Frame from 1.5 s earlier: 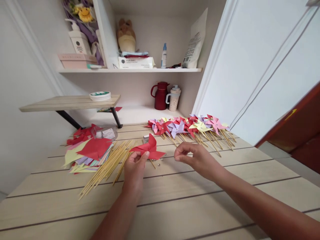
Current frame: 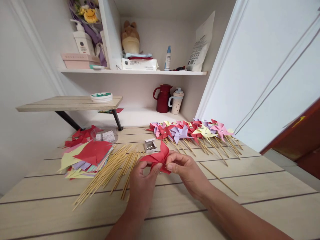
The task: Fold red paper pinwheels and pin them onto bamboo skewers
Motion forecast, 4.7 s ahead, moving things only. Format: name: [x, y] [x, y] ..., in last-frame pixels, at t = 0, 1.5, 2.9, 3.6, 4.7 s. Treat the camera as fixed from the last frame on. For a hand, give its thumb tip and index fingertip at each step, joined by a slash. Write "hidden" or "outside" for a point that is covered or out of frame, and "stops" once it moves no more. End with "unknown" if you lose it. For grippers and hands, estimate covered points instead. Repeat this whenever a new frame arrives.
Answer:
right hand: [165, 166]/[169, 169] [166, 164]/[169, 168] [168, 163]/[170, 165] [167, 167]/[168, 169] [168, 166]/[172, 163]

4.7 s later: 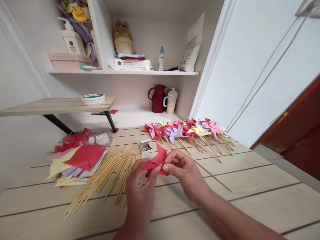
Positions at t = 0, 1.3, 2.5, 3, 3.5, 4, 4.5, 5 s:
right hand: [162, 167]/[167, 164] [157, 165]/[163, 144] [158, 165]/[158, 164] [159, 165]/[161, 168] [161, 164]/[164, 165] [160, 167]/[163, 171] stops

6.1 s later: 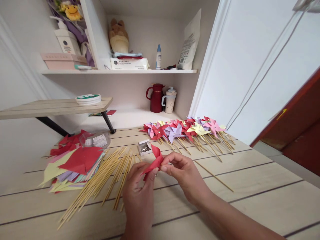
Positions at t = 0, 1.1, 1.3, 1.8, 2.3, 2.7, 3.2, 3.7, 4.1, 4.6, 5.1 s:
red paper pinwheel: [156, 161] [158, 163] [158, 163] [158, 164] [160, 165] [159, 164] [161, 168] [165, 178] [168, 182] [175, 158] [179, 171]
left hand: [155, 168]/[156, 166] [154, 169]/[155, 166] [155, 169]/[155, 166] [155, 169]/[157, 167] [157, 170]/[154, 167] [156, 169]/[153, 166] [157, 171]/[158, 174] [156, 175]/[161, 177] [156, 177]/[164, 180] [111, 161]/[118, 158] [161, 174]/[168, 172]
right hand: [160, 167]/[163, 167] [160, 168]/[159, 164] [160, 168]/[161, 167] [159, 169]/[160, 165] [160, 166]/[163, 165] [163, 165]/[161, 162] [162, 168]/[164, 167] [166, 173]/[165, 169] [169, 172]/[165, 175] [175, 155]/[179, 152] [180, 168]/[184, 162]

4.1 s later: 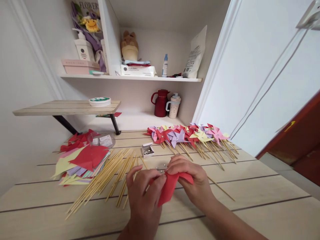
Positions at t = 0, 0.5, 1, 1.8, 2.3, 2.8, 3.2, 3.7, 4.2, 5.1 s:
red paper pinwheel: [171, 182] [178, 161] [182, 172] [225, 140] [203, 142] [193, 147] [190, 149] [182, 150] [178, 152] [181, 149]
bamboo skewer: [219, 187] [219, 187] [219, 187] [203, 189] [175, 215] [165, 204] [168, 201] [164, 192] [168, 190] [167, 188]
left hand: [160, 177]/[167, 180] [119, 159]/[125, 157] [164, 177]/[170, 175] [189, 188]/[203, 184] [163, 212]/[175, 205] [160, 212]/[160, 208] [161, 202]/[160, 208] [159, 188]/[159, 194] [162, 193]/[161, 199] [163, 193]/[165, 189]
right hand: [172, 174]/[168, 176] [178, 158]/[182, 156] [182, 169]/[187, 165] [229, 140]/[231, 136] [204, 145]/[209, 142] [196, 150]/[199, 147] [193, 152]/[196, 148] [180, 152]/[183, 151] [178, 154]/[181, 152] [177, 154]/[180, 154]

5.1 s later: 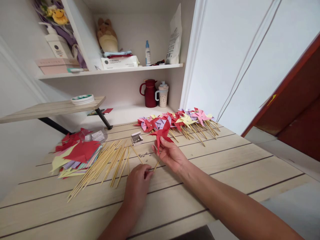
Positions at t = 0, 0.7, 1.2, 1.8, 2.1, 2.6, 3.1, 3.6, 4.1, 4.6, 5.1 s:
red paper pinwheel: [162, 134] [163, 135] [166, 133] [166, 133] [165, 133] [163, 135] [162, 134] [160, 146] [154, 162] stops
bamboo skewer: [154, 168] [157, 170] [148, 178] [154, 170] [153, 166] [153, 166] [152, 163] [135, 143] [143, 148] [146, 151] [145, 152]
left hand: [150, 172]/[152, 169] [149, 173]/[151, 176] [145, 171]/[145, 167] [147, 172]/[148, 176] [144, 172]/[146, 175] [145, 173]/[147, 169] [148, 167]/[152, 169] [137, 147]/[141, 149] [143, 152]/[149, 160] [146, 154]/[152, 162] [144, 156]/[149, 157]
right hand: [158, 138]/[161, 138] [160, 138]/[164, 136] [163, 136]/[166, 135] [163, 135]/[166, 134] [162, 136]/[166, 135] [160, 139]/[162, 138] [159, 138]/[161, 138] [164, 140]/[167, 139] [155, 156]/[151, 158] stops

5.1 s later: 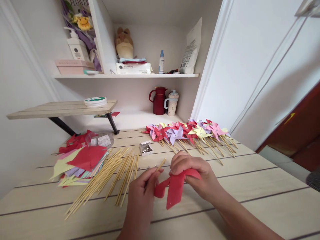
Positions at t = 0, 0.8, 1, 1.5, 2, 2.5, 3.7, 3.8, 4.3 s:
bamboo skewer: [159, 167] [164, 170] [164, 170] [164, 171] [164, 172] [162, 169] [163, 171] stops
left hand: [159, 171]/[164, 173] [156, 176]/[162, 173] [156, 176]/[162, 172] [157, 179]/[161, 174] [155, 178]/[160, 174] [156, 177]/[160, 170] [161, 177]/[165, 172] stops

